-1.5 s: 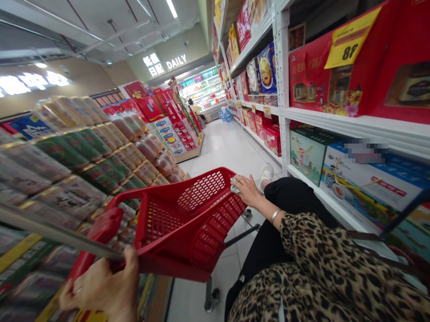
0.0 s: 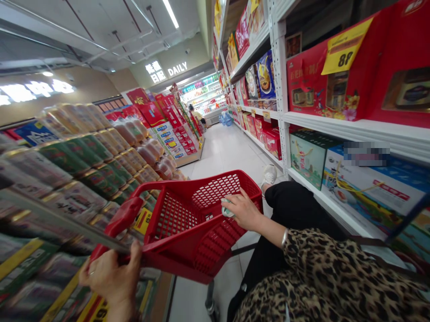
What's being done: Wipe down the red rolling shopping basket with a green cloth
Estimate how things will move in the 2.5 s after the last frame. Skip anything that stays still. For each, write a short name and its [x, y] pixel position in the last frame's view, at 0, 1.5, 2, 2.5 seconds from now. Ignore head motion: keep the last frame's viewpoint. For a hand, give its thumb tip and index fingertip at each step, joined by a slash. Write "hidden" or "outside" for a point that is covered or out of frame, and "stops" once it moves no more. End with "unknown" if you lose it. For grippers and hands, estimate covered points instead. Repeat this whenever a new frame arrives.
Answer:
red rolling shopping basket: [198, 222] [213, 201] [213, 196] [216, 196]
green cloth: [228, 207] [217, 243] [219, 227] [230, 219]
left hand: [127, 246]/[114, 265] [184, 218]/[173, 213] [192, 222]/[182, 215] [186, 223]/[179, 208]
right hand: [222, 217]/[211, 209] [211, 256]/[200, 248] [213, 238]/[203, 232] [224, 228]/[212, 224]

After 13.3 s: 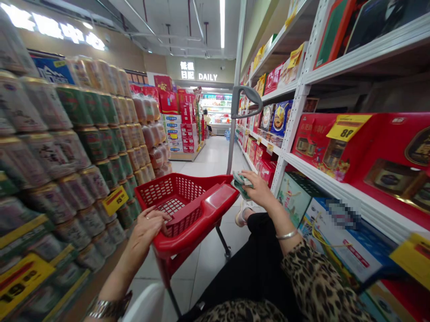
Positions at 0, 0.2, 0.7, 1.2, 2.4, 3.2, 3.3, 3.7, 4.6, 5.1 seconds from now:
red rolling shopping basket: [188, 215] [184, 216] [171, 216] [165, 214] [200, 211] [201, 209] [200, 210] [198, 212] stops
green cloth: [241, 184] [229, 184] [188, 210] [195, 212] [187, 217] [219, 207] [219, 208] [203, 210] [208, 214] [187, 217]
right hand: [233, 190]/[225, 181] [222, 193]/[215, 187] [185, 220]/[175, 209] [195, 221]/[180, 208] [181, 223]/[172, 213] [214, 215]/[205, 205] [214, 216]/[205, 206] [202, 217]/[192, 208] [205, 223]/[197, 209] [186, 224]/[176, 213]

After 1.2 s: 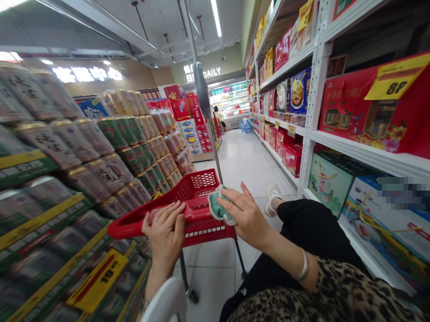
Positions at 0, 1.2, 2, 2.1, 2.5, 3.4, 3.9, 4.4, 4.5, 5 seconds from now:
red rolling shopping basket: [193, 210] [225, 204] [225, 202] [225, 203] [223, 205] [222, 208] [224, 208] [220, 206] stops
green cloth: [220, 206] [214, 211] [244, 198] [244, 199] [229, 203] [233, 206] [214, 211] [254, 195] [260, 193] [251, 197]
left hand: [169, 218]/[177, 210] [161, 207]/[163, 204] [182, 198]/[176, 211] [178, 199]/[173, 211] [174, 204]/[169, 216] [171, 206]/[165, 218] [175, 207]/[169, 220] [174, 206]/[166, 220] [175, 206]/[166, 219] [171, 207]/[161, 222]
right hand: [222, 214]/[206, 204] [210, 217]/[200, 209] [240, 206]/[229, 197] [241, 207]/[229, 199] [229, 209]/[217, 202] [232, 215]/[222, 202] [215, 217]/[203, 208] [251, 205]/[241, 193] [257, 204]/[248, 190] [249, 207]/[240, 195]

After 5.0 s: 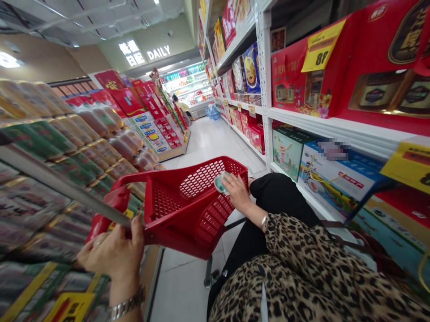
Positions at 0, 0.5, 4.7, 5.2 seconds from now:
green cloth: [221, 183] [173, 210] [204, 192] [163, 211]
left hand: [128, 222]/[119, 242] [132, 221]/[127, 237] [119, 196]/[120, 205] [109, 201]/[117, 200]
right hand: [221, 194]/[210, 184] [176, 216]/[161, 211] [209, 203]/[194, 197] [164, 223]/[144, 217]

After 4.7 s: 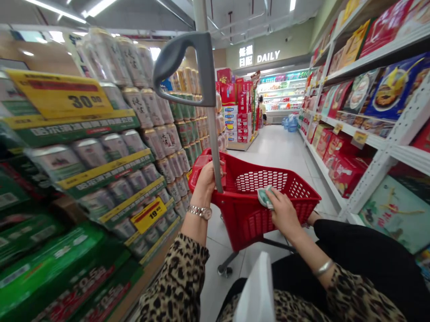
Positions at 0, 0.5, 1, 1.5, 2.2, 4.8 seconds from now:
green cloth: [265, 197] [230, 191] [244, 194] [279, 197] [313, 196] [257, 198]
left hand: [212, 161]/[210, 169] [202, 162]/[209, 164] stops
right hand: [265, 210]/[254, 195] [226, 200]/[216, 186] [246, 206]/[234, 191] [280, 210]/[268, 193] [311, 206]/[302, 194] [254, 208]/[241, 195]

